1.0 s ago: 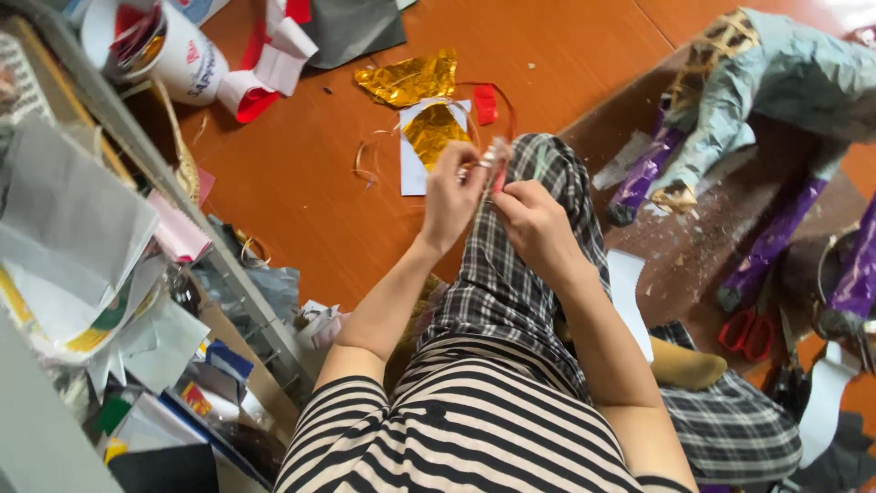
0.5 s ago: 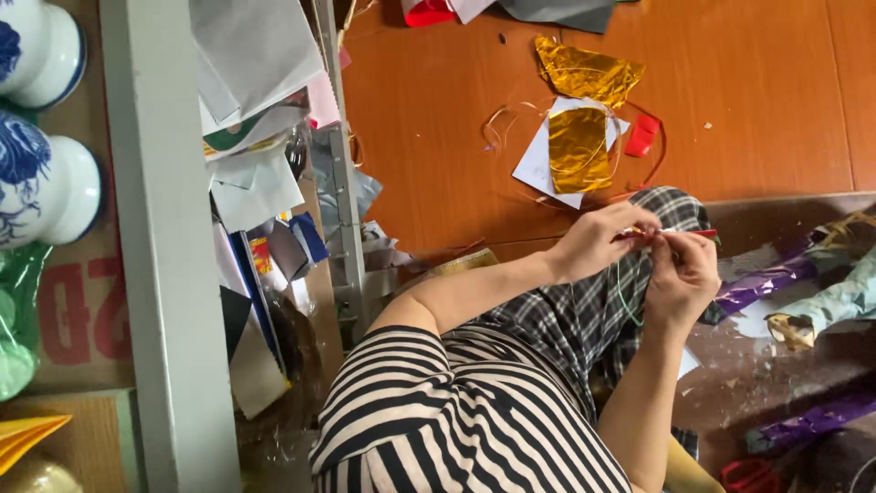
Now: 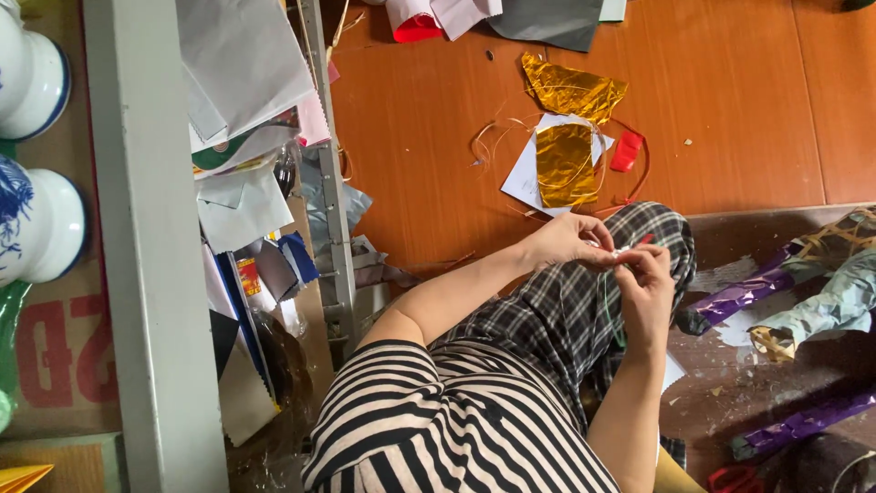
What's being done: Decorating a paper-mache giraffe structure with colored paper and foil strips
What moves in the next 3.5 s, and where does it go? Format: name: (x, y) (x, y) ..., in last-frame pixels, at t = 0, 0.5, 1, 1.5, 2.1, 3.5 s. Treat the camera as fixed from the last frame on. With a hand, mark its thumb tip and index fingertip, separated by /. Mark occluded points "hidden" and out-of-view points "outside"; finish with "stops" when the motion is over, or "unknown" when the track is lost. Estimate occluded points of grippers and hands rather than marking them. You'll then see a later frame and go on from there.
small gold foil piece: (565, 166) (565, 166) (565, 166) (565, 166) (565, 166) (586, 150)
red and white paper scrap: (624, 251) (586, 223) hidden hidden hidden hidden
thin green string: (616, 301) (598, 244) (658, 286) (598, 233) (514, 196) (514, 196)
left hand: (613, 263)/(612, 249) (573, 214)/(577, 216) outside (597, 254)/(617, 236) (485, 161)/(492, 138) (554, 137)/(553, 130)
right hand: (613, 267)/(616, 260) (595, 258)/(611, 232) (626, 266)/(627, 254) (631, 235)/(622, 208) (557, 314)/(560, 290) (580, 295)/(572, 285)

